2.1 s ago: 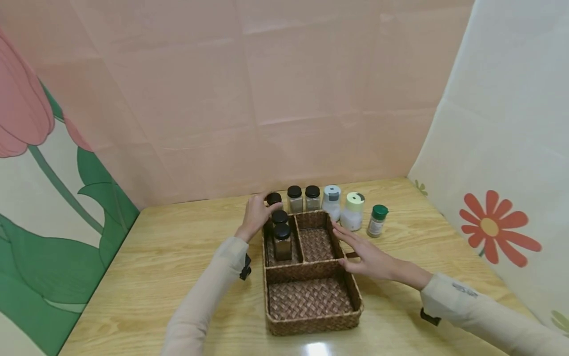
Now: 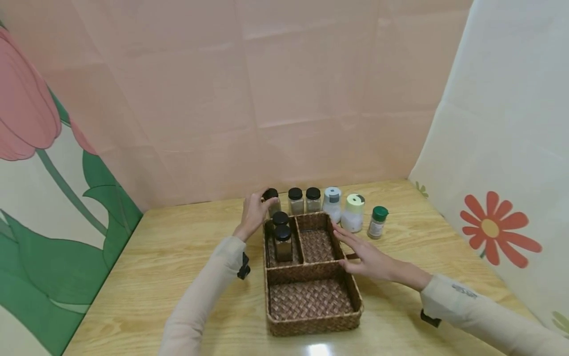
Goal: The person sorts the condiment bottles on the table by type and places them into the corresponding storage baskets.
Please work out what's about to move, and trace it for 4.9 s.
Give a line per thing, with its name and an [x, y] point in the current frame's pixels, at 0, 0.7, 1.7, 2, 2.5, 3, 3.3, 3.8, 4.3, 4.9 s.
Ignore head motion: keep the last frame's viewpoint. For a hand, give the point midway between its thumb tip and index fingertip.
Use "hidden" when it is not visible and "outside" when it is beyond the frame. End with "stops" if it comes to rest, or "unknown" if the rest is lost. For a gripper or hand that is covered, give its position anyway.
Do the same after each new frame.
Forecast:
black-lidded glass jar of green herbs: [272, 201] [268, 193] [267, 191] [268, 192] [272, 197] [275, 202] [276, 208] [279, 215] [281, 223] [284, 234]
left hand: [292, 194] [288, 180] [282, 176] [281, 175] [286, 179] [288, 184] [289, 188] [290, 193] [294, 200] [298, 213]

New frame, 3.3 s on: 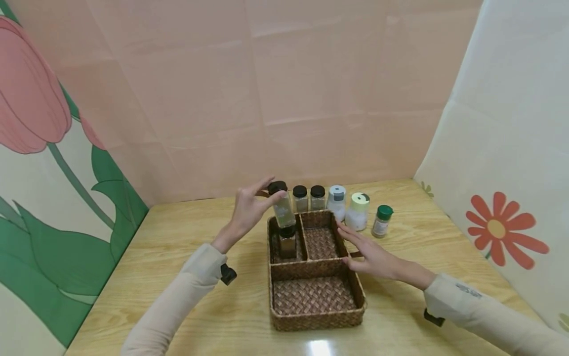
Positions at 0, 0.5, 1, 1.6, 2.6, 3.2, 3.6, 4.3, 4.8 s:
black-lidded glass jar of green herbs: [281, 205] [284, 212] [286, 220] [289, 231] [292, 243] [292, 248] stops
left hand: [295, 185] [295, 190] [299, 198] [303, 211] [309, 237] [309, 245] stops

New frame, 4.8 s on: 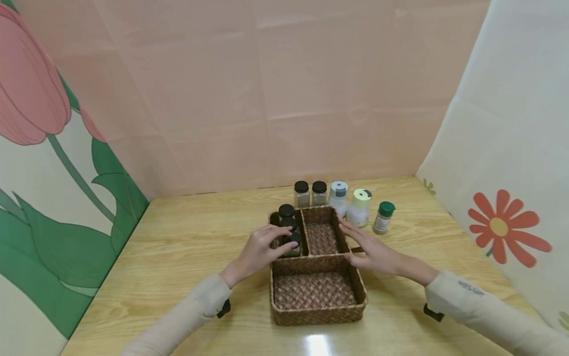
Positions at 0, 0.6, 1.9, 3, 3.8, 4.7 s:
left hand: [309, 240] [308, 238] [297, 234] [284, 234] stops
right hand: [358, 239] [356, 239] [364, 242] [365, 209] [376, 194] [374, 200]

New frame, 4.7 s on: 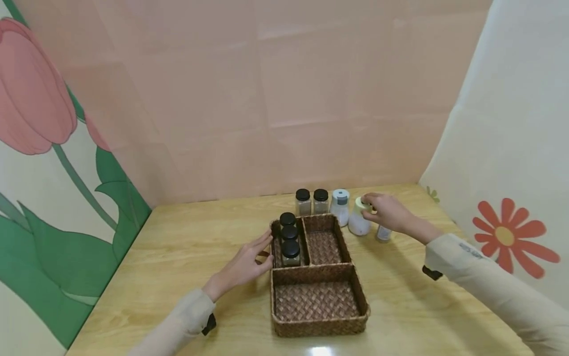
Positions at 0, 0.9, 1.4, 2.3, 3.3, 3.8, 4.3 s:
white shaker with yellow lid: [360, 217] [360, 216] [360, 216] [360, 212] [354, 209] [345, 206] [333, 208]
right hand: [376, 208] [376, 209] [376, 207] [376, 202] [371, 197] [362, 195] [348, 196]

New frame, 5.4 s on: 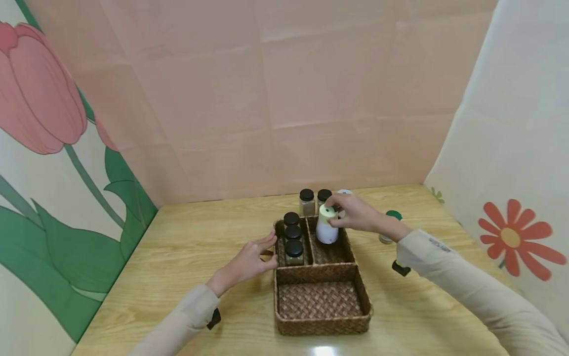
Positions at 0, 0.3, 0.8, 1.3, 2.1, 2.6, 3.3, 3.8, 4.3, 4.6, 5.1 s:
white shaker with light blue lid: [344, 194] [344, 194] [344, 194] [344, 194] [344, 194] [344, 194] [344, 194] [344, 194] [338, 208] stops
right hand: [341, 214] [341, 218] [340, 220] [339, 221] [338, 217] [341, 206] [353, 191] [354, 191] [357, 191] [356, 196] [355, 198]

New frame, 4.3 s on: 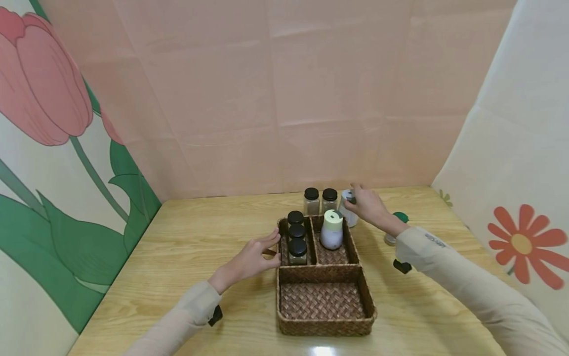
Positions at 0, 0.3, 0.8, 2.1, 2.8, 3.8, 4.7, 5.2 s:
white shaker with light blue lid: [349, 208] [349, 208] [348, 208] [351, 198] [359, 195] [356, 209] [343, 229] [340, 239]
right hand: [363, 192] [362, 196] [361, 199] [367, 183] [374, 180] [372, 191] [355, 204] [348, 217]

